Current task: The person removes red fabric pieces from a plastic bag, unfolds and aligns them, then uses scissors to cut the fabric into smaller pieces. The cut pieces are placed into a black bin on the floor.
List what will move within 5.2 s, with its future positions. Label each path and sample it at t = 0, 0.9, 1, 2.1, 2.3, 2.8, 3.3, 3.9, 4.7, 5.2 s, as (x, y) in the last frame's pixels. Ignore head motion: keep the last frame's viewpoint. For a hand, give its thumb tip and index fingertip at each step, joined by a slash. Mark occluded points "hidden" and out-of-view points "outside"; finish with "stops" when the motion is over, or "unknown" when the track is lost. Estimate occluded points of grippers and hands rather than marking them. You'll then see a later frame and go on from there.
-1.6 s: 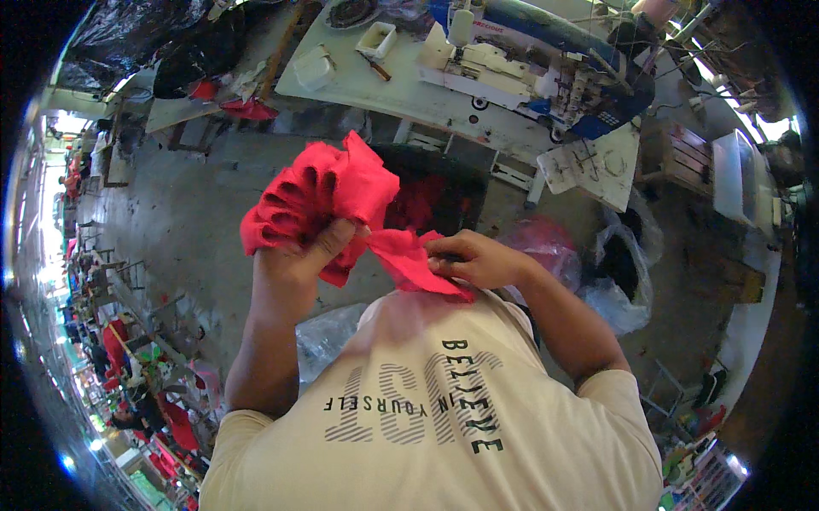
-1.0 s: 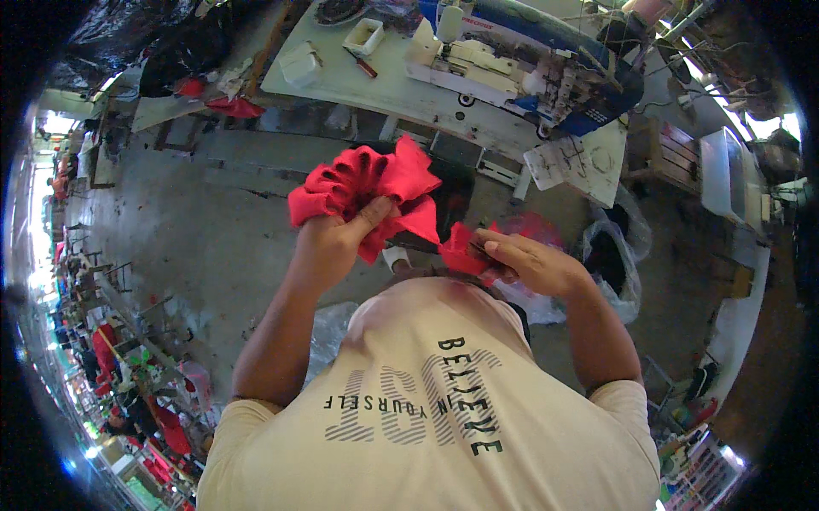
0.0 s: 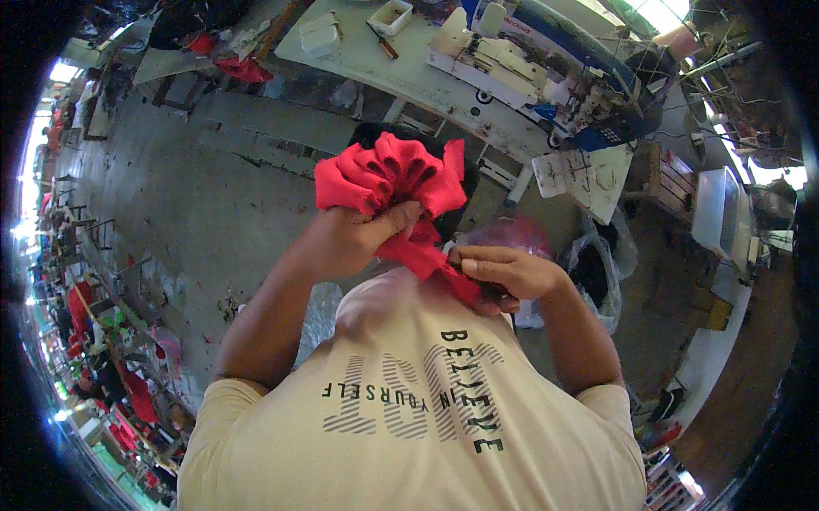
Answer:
bunch of red fabric pieces: (397, 185) (381, 184) (385, 187) (388, 212) (390, 215) (387, 212) (374, 214) (362, 209) (337, 238) (361, 238)
small black thread scissors: (457, 264) (469, 272) (467, 273) (478, 303) (474, 304) (458, 290) (449, 289) (454, 293) (450, 279) (453, 284)
left hand: (415, 206)/(407, 215) (401, 225)/(392, 212) (405, 226)/(395, 212) (416, 253)/(415, 235) (416, 258)/(420, 240) (412, 263)/(418, 241) (400, 262)/(407, 243) (385, 244)/(386, 239) (307, 256)/(301, 250) (321, 242)/(327, 228)
right hand: (465, 266)/(437, 266) (466, 279)/(459, 282) (464, 283)/(458, 282) (472, 326)/(470, 309) (475, 325)/(464, 308) (468, 305)/(453, 303) (461, 304)/(440, 312) (467, 304)/(453, 314) (471, 282)/(456, 300) (465, 285)/(442, 289)

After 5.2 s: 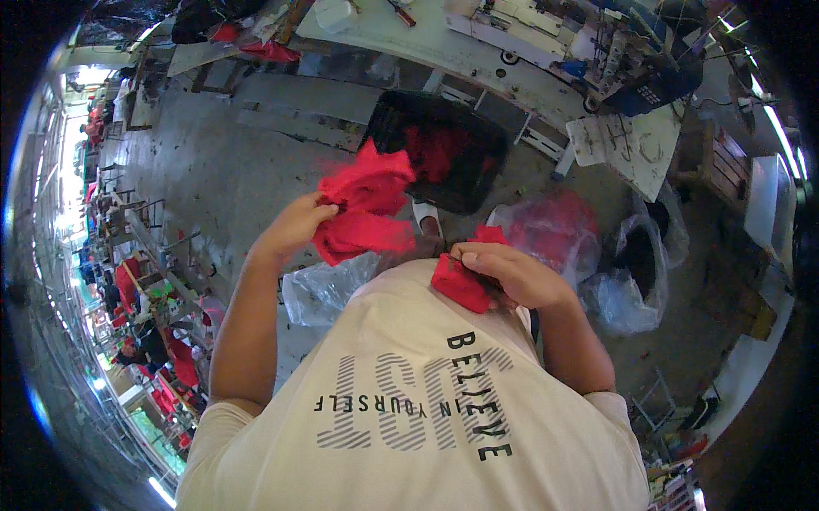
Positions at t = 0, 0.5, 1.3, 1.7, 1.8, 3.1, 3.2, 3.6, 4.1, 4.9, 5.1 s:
bunch of red fabric pieces: (366, 204) (416, 199) (407, 144) (558, 195) (530, 262) (407, 149) (405, 145) (401, 130) (395, 122) stops
small black thread scissors: (458, 254) (443, 247) (521, 277) (259, 221) (343, 251) (441, 162) (438, 157) (438, 147) (441, 151) stops
left hand: (333, 209)/(342, 196) (395, 209)/(405, 202) (396, 113)/(403, 104) (539, 177)/(544, 185) (517, 206)/(522, 208) (423, 178)/(418, 139) (420, 174)/(416, 135) (421, 166)/(417, 128) (423, 170)/(419, 128) (420, 176)/(415, 133) (420, 175)/(412, 131)
right hand: (467, 256)/(449, 260) (435, 264)/(437, 257) (465, 263)/(456, 251) (281, 232)/(278, 216) (369, 243)/(348, 214) (441, 157)/(459, 187) (435, 152)/(456, 184) (433, 143)/(453, 172) (434, 150)/(453, 178) stops

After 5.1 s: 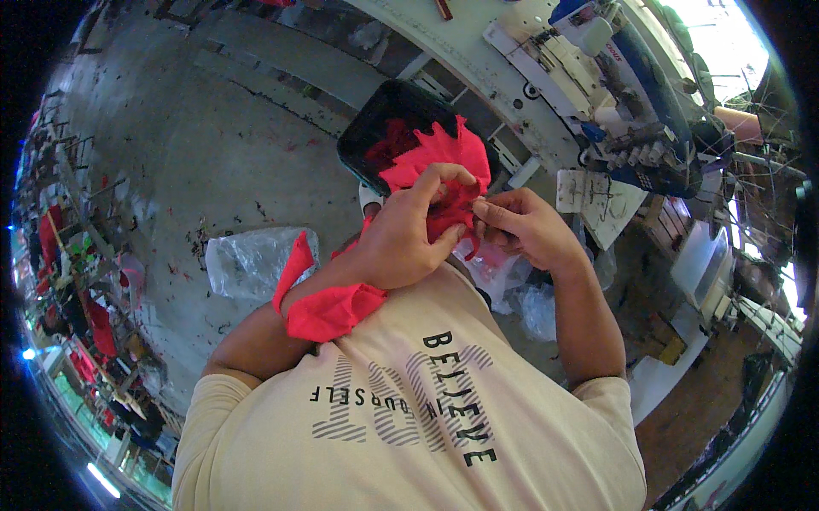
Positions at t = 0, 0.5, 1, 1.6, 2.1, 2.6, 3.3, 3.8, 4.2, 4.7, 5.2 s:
bunch of red fabric pieces: (442, 158) (442, 156) (438, 157) (434, 158) (437, 165) (432, 167) (434, 168) (435, 173) (430, 175) (425, 187) (429, 182)
left hand: (457, 224)/(468, 179) (463, 228)/(473, 179) (463, 232)/(470, 181) (461, 232)/(470, 181) (467, 245)/(474, 190) (466, 245)/(475, 188) (466, 249)/(476, 194) (467, 251)/(475, 193) (467, 256)/(476, 197) (468, 253)/(480, 197) (465, 245)/(476, 189)
right hand: (476, 205)/(479, 235) (476, 201)/(480, 232) (470, 208)/(478, 233) (485, 220)/(481, 221) (474, 228)/(476, 229) (469, 220)/(473, 234) (472, 217)/(478, 232) (473, 230)/(482, 232) (462, 232)/(476, 238) (473, 233)/(486, 242) (459, 222)/(474, 235)

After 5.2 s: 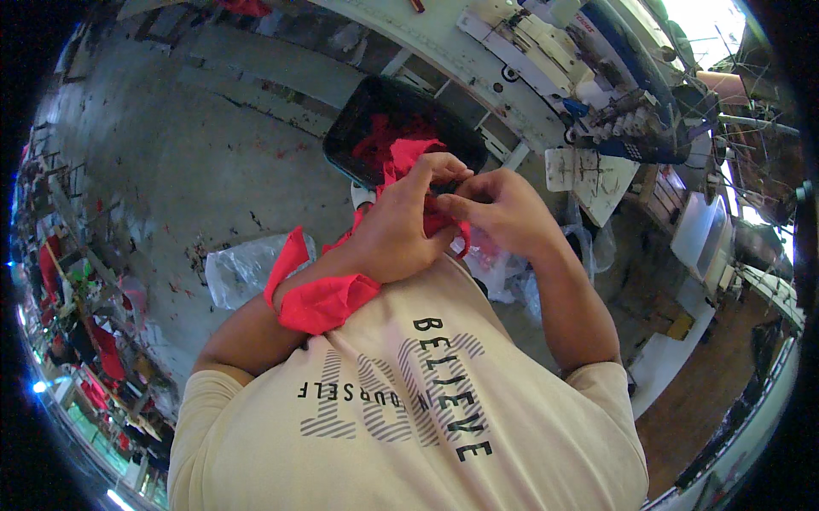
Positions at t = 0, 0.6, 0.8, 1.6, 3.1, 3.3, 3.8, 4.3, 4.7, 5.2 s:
bunch of red fabric pieces: (409, 166) (319, 288) (319, 293) (427, 242) (547, 286) (543, 256) (331, 234) (450, 320) (474, 307) (409, 296)
small black thread scissors: (448, 190) (512, 199) (432, 241) (543, 227) (636, 304) (626, 256) (399, 245) (590, 346) (610, 329) (491, 338)
left hand: (453, 226)/(457, 168) (394, 155)/(389, 132) (358, 139)/(357, 125) (419, 257)/(440, 230) (494, 271)/(504, 260) (476, 272)/(476, 264) (351, 222)/(331, 206) (268, 266)/(268, 257) (400, 288)/(392, 311) (352, 227)/(405, 230)
right hand: (445, 203)/(461, 216) (488, 207)/(494, 199) (408, 263)/(403, 234) (514, 233)/(518, 225) (606, 313)/(599, 299) (612, 252)/(600, 226) (373, 247)/(384, 216) (549, 330)/(539, 303) (542, 333)/(502, 270) (457, 350)/(457, 323)

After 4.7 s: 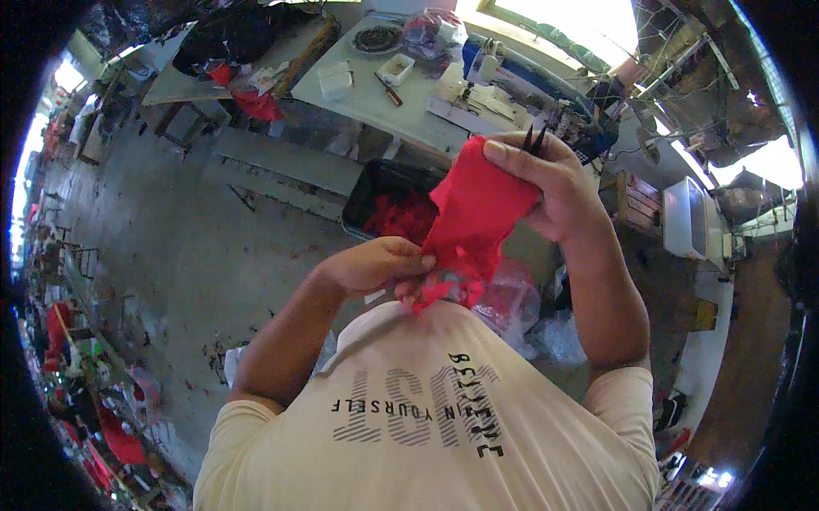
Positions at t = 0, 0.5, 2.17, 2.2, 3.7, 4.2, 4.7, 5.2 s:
bunch of red fabric pieces: (476, 215) (434, 258) (427, 245) (429, 248) (461, 254) (430, 280) (396, 274) (444, 226)
small black thread scissors: (534, 143) (503, 262) (468, 244) (462, 249) (539, 262) (460, 300) (351, 312) (399, 311)
left hand: (426, 253)/(423, 280) (384, 222)/(421, 223) (426, 244)/(436, 256) (428, 244)/(441, 255) (393, 176)/(387, 193) (409, 201)/(412, 215) (431, 225)/(438, 242) (438, 254)/(436, 262)
right hand: (495, 147)/(472, 147) (479, 273)/(474, 264) (447, 245)/(440, 253) (443, 248)/(438, 255) (517, 273)/(510, 260) (434, 299)/(434, 289) (333, 316)/(329, 289) (386, 314)/(372, 293)

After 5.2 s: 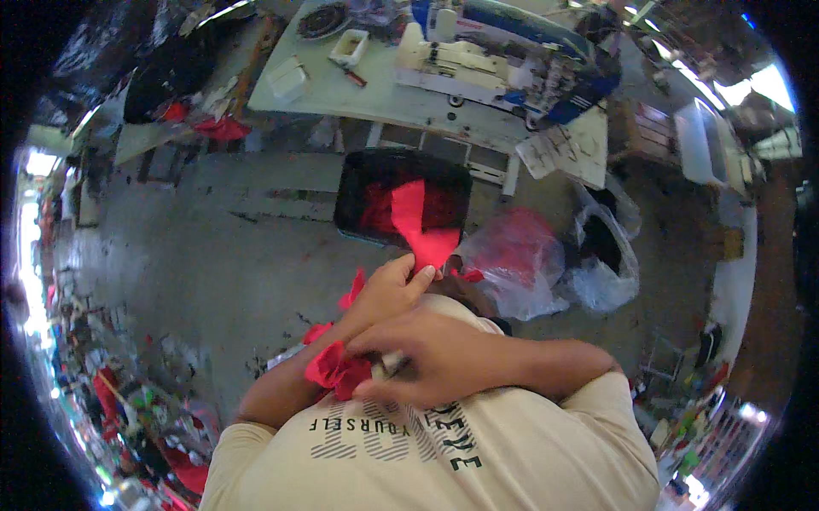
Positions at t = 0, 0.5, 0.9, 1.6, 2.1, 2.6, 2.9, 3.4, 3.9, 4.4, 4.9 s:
bunch of red fabric pieces: (425, 243) (436, 232) (417, 210) (390, 201) (401, 206) (392, 218) (394, 221) (399, 214) (403, 226) (398, 234) (406, 231)
small black thread scissors: (386, 365) (452, 216) (472, 166) (421, 192) (420, 190) (415, 193) (409, 205) (435, 188) (468, 177) (433, 234) (418, 233)
left hand: (429, 267)/(431, 270) (419, 235)/(418, 225) (394, 197)/(395, 185) (399, 196)/(391, 194) (405, 197)/(400, 192) (396, 208)/(390, 203) (397, 212)/(391, 203) (417, 215)/(412, 199) (418, 245)/(416, 246) (406, 249)/(396, 245) (405, 249)/(399, 245)
right hand: (373, 374)/(357, 351) (440, 237)/(425, 226) (451, 174)/(446, 166) (435, 196)/(437, 195) (427, 197)/(435, 196) (424, 200)/(430, 199) (416, 212)/(424, 211) (418, 200)/(419, 194) (444, 186)/(451, 173) (435, 242)/(443, 228) (427, 243)/(434, 236)

